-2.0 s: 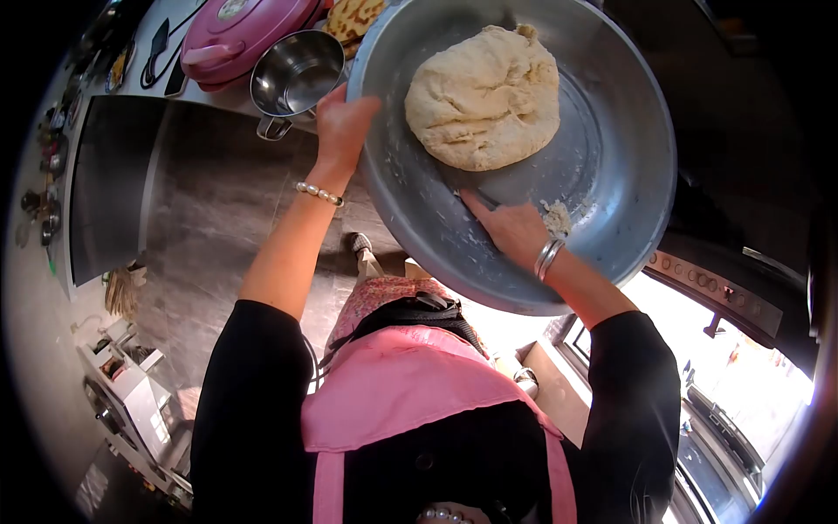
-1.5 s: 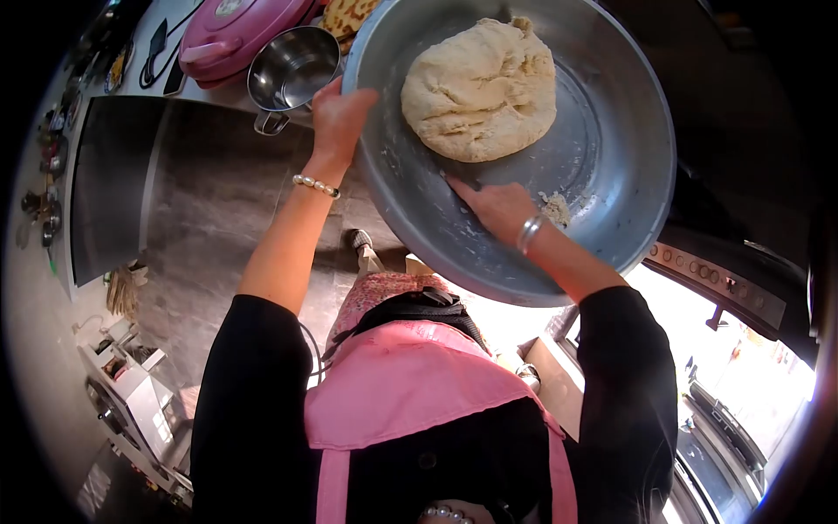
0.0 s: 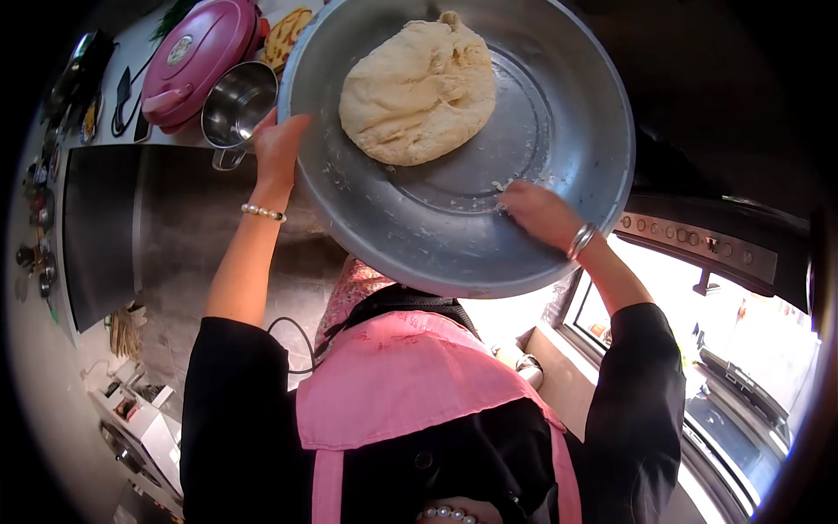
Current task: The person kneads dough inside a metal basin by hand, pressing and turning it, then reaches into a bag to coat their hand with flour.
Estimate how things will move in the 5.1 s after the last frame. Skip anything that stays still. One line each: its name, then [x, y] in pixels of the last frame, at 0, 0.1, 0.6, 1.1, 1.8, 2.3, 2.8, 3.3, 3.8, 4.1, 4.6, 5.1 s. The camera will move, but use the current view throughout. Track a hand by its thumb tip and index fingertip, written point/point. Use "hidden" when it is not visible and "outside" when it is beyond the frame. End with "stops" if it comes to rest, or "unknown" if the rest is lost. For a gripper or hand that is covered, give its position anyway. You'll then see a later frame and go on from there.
large metal basin: [457, 131] [455, 131] [433, 118] [420, 109] [442, 107] [444, 105] [441, 116] [434, 108] [431, 104] [431, 107] [435, 118] [438, 118]
right hand: [518, 206]/[506, 202] [555, 169]/[544, 157] [501, 232]/[524, 180] [489, 175]/[488, 156] [537, 172]/[516, 149] [540, 190]/[526, 166] [505, 212]/[531, 179] [479, 202]/[503, 184] [479, 152]/[488, 152] [442, 96]/[451, 90] [479, 192]/[477, 182] [505, 202]/[493, 186]

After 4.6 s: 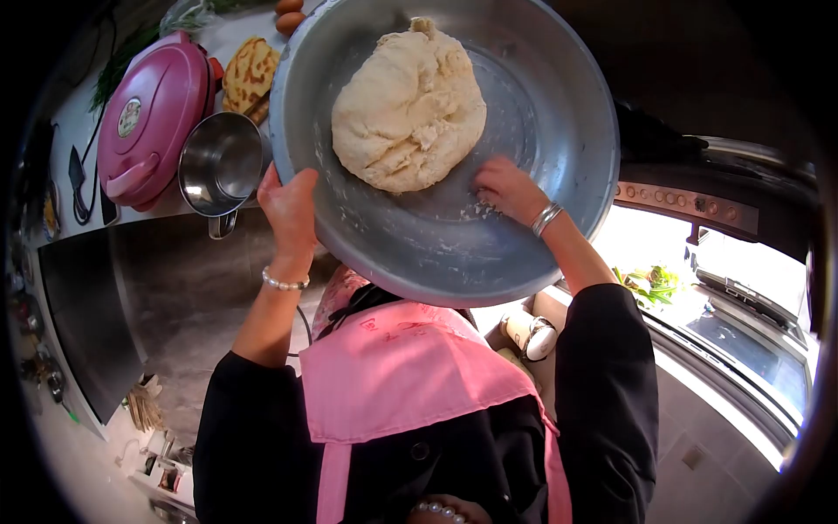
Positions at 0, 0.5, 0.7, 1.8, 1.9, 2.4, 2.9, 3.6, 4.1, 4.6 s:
large metal basin: [445, 144] [446, 142] [445, 142] [446, 131] [449, 131] [455, 136] [456, 138] [448, 134] [444, 129] [426, 110]
right hand: [486, 198]/[482, 188] [509, 200]/[495, 188] [517, 198]/[528, 167] [458, 121]/[459, 114] [451, 116]/[449, 108] [533, 170]/[531, 164] [492, 207]/[492, 197] [503, 201]/[505, 195] [453, 103]/[454, 102] [434, 133]/[436, 125]

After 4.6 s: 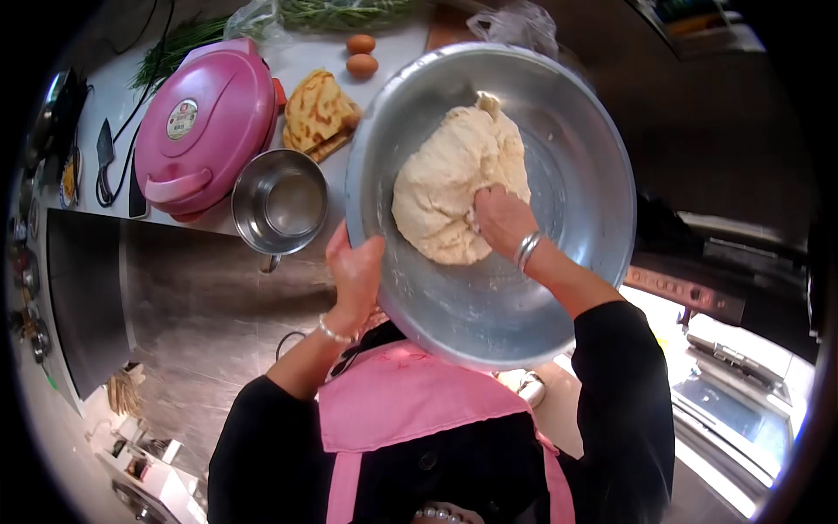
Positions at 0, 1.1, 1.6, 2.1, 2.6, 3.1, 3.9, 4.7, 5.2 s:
dough ball: [458, 181] [459, 177] [474, 186] [470, 205] [454, 206] [455, 181] [460, 211] [452, 201] [457, 187]
large metal basin: [491, 203] [488, 195] [507, 214] [507, 226] [474, 215] [471, 201] [501, 228] [477, 191] [490, 213]
right hand: [484, 214]/[487, 206] [469, 214]/[466, 207] [529, 128]/[526, 124] [516, 184]/[528, 166] [473, 248]/[471, 246] [457, 194]/[459, 195] [420, 166]/[431, 159] [439, 176]/[441, 173] [407, 142]/[421, 150]

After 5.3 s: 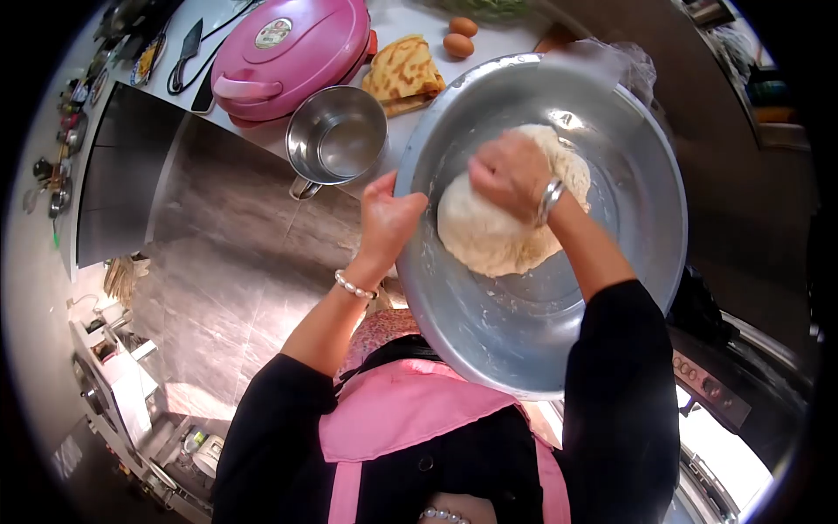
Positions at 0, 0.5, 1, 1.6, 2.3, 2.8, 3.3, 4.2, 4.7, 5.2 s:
dough ball: [511, 203] [513, 245] [517, 262] [521, 215] [521, 277] [515, 250] [520, 214] [525, 213] [531, 208] [531, 208]
large metal basin: [541, 223] [542, 231] [549, 227] [546, 223] [546, 236] [546, 226] [544, 221] [562, 241] [560, 243] [550, 238]
black door with metal lock plate: [727, 360] [727, 360] [727, 360] [727, 360] [727, 360] [727, 360] [727, 360] [727, 360] [739, 376] [701, 450]
left hand: [421, 192]/[425, 181] [428, 196]/[435, 185] [429, 203]/[436, 186] [428, 209]/[429, 178] [428, 198]/[434, 178] [428, 200]/[435, 185] [426, 203]/[431, 181] [421, 192]/[426, 173] [416, 182]/[419, 163] [404, 170]/[401, 152]
right hand: [476, 166]/[491, 176] [493, 127]/[494, 152] [539, 247]/[556, 225] [518, 125]/[522, 144] [544, 240]/[532, 213] [529, 229]/[535, 205] [528, 125]/[522, 147] [558, 158]/[556, 156] [694, 313]/[688, 314] [656, 393]/[657, 395]

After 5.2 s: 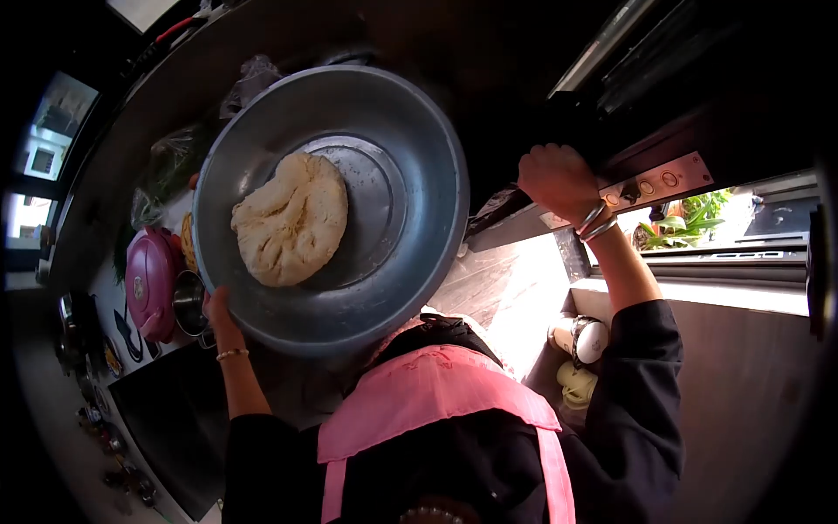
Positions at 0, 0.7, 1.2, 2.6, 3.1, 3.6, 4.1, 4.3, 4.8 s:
white flour sack: hidden [467, 97] [467, 97] [422, 68] [420, 67] stops
black door with metal lock plate: [655, 131] [667, 182] outside stops
left hand: [222, 285]/[219, 278] [188, 305]/[183, 299] [271, 158]/[278, 139] [423, 72]/[426, 67] [432, 75]/[433, 71] [449, 84]/[447, 79] [441, 83]/[441, 80] [442, 80]/[439, 77] [431, 84]/[430, 79]
right hand: [533, 172]/[537, 172] [630, 233]/[636, 243] [505, 103]/[503, 119] [463, 19]/[455, 17] [418, 113]/[413, 117] [434, 107]/[428, 111] [441, 88]/[434, 93] [441, 100]/[435, 105] [425, 136]/[418, 140]

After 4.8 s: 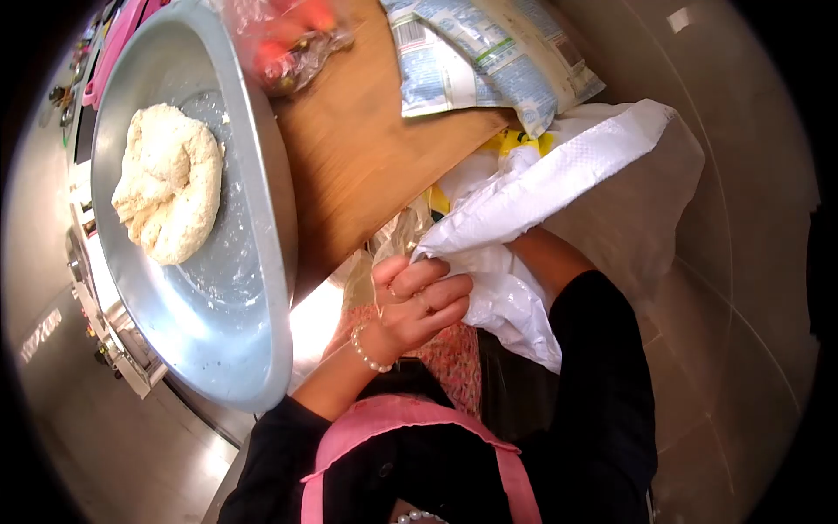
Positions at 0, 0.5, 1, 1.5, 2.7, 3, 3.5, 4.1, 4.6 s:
left hand: [452, 303]/[457, 305] [453, 293]/[461, 292] [456, 289]/[463, 286] [448, 323]/[458, 330] [450, 309]/[456, 310] [453, 318]/[458, 316] [449, 312]/[456, 309] [454, 312]/[464, 319] [456, 328]/[466, 328]
right hand: [474, 209]/[470, 196] [480, 187]/[477, 174] [494, 180]/[490, 164] [486, 173]/[483, 158] [512, 178]/[511, 161] [516, 161]/[511, 138] [532, 175]/[535, 158] unknown

